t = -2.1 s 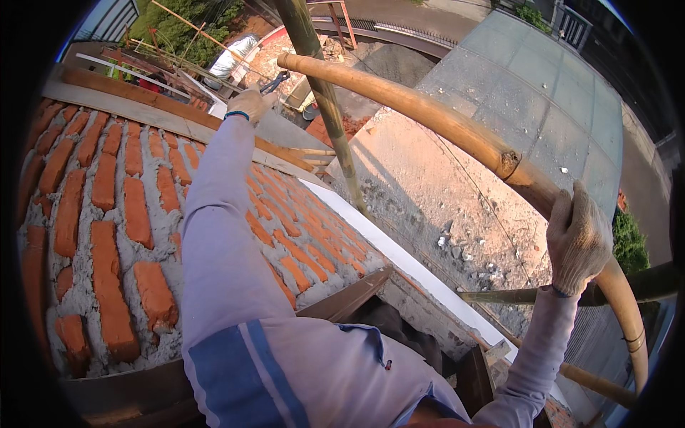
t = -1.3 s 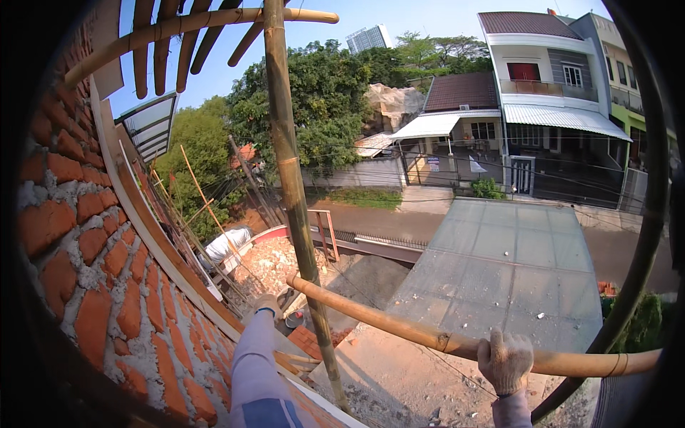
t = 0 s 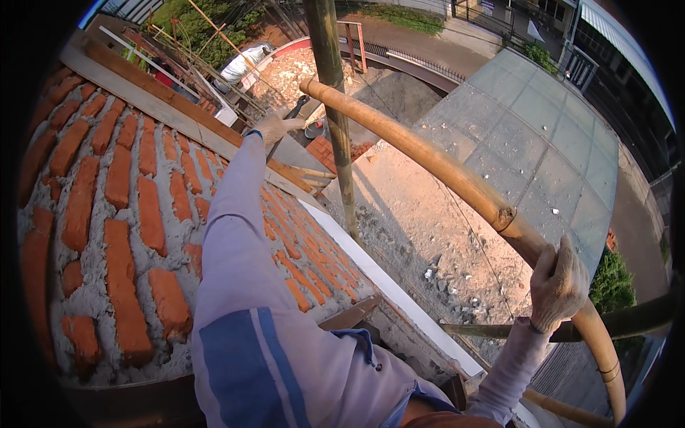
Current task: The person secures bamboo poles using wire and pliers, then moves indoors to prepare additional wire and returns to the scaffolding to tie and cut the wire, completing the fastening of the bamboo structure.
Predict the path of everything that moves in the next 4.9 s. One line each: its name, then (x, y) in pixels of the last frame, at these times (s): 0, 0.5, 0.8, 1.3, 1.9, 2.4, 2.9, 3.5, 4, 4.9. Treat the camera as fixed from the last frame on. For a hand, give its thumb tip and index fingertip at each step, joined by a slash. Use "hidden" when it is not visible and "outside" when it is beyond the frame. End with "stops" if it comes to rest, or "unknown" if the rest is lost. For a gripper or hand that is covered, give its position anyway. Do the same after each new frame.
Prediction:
dark metal pincer pliers: (295, 111) (300, 120) (311, 121) (302, 122) (297, 124) (294, 120) (306, 122) (304, 121) (294, 106) (289, 104)
left hand: (303, 123)/(289, 116) (309, 123)/(305, 126) (321, 118)/(321, 119) (305, 123)/(308, 118) (293, 123)/(297, 117) (296, 116)/(300, 114) (314, 114)/(317, 117) (310, 115)/(316, 118) (292, 115)/(286, 111) (288, 110)/(274, 118)

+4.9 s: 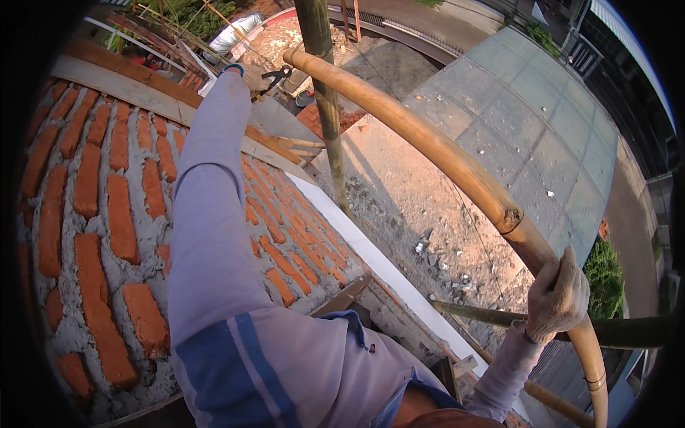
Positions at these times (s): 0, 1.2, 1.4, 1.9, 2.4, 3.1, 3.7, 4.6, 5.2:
dark metal pincer pliers: (273, 78) (287, 84) (289, 78) (273, 71) (263, 96) (261, 49) (272, 67) (276, 77) (273, 83)
left hand: (272, 84)/(257, 93) (293, 95)/(288, 96) (305, 84)/(299, 89) (258, 72)/(258, 69) (267, 100)/(267, 105) (244, 51)/(245, 50) (255, 77)/(255, 71) (273, 86)/(262, 84) (278, 95)/(266, 87)
right hand: (561, 261)/(572, 245) (549, 251)/(564, 239) (545, 250)/(560, 240) (549, 255)/(563, 244) (553, 254)/(565, 245) stops

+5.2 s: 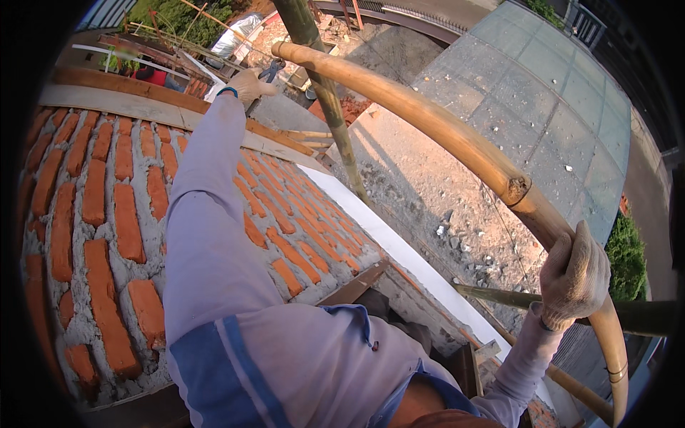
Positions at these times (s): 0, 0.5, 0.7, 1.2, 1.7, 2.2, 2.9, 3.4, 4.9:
dark metal pincer pliers: (267, 78) (272, 97) (254, 90) (268, 88) (274, 89) (281, 89) (269, 70) (269, 86) (267, 76)
left hand: (273, 89)/(261, 83) (281, 98)/(278, 93) (262, 89)/(255, 85) (274, 88)/(272, 87) (279, 89)/(279, 88) (283, 84)/(294, 79) (268, 75)/(260, 73) (274, 79)/(277, 86) (276, 82)/(269, 93)

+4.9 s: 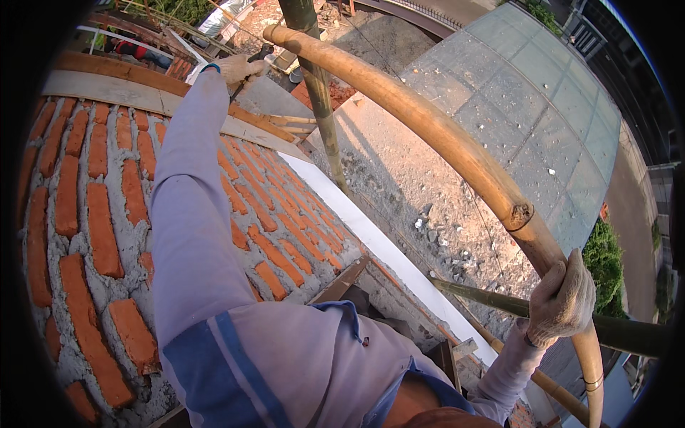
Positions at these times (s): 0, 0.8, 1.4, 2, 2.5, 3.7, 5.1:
dark metal pincer pliers: (255, 61) (287, 88) (434, 137) (520, 213) (562, 340) (553, 365) (436, 354)
left hand: (264, 68)/(255, 79) (297, 74)/(303, 88) (491, 120)/(461, 130) (565, 211)/(549, 195) (587, 357)/(584, 338) (586, 337)/(605, 355) (587, 337)/(606, 326)
right hand: (567, 261)/(579, 247) (550, 250)/(561, 250) (602, 274)/(602, 263) (617, 291)/(615, 289) (525, 350)/(552, 345) (532, 373)/(539, 362) (419, 366)/(423, 358)

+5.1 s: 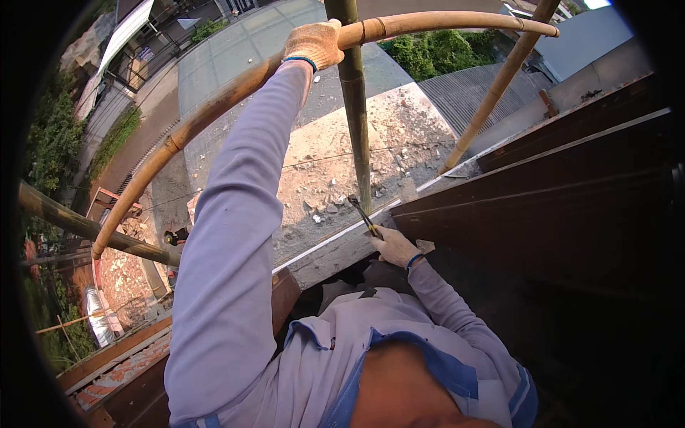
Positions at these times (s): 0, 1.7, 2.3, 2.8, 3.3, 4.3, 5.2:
dark metal pincer pliers: (366, 219) (361, 234) hidden hidden hidden hidden hidden
right hand: (374, 240)/(371, 234) (377, 239)/(366, 227) (393, 291)/(390, 288) (309, 378)/(308, 379) (358, 410)/(354, 407) outside unknown

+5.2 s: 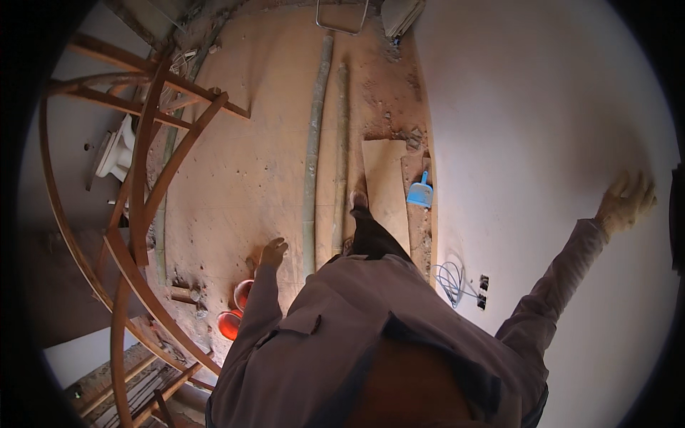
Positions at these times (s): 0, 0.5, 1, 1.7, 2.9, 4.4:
left hand: (285, 245)/(283, 240) (280, 204)/(275, 202) (274, 166)/(268, 166) (272, 95)/(264, 99) (349, 44)/(348, 49) outside
right hand: (628, 169)/(642, 171) (612, 126)/(621, 135) (608, 116)/(614, 121) (390, 101)/(390, 105) (378, 55)/(382, 56) outside

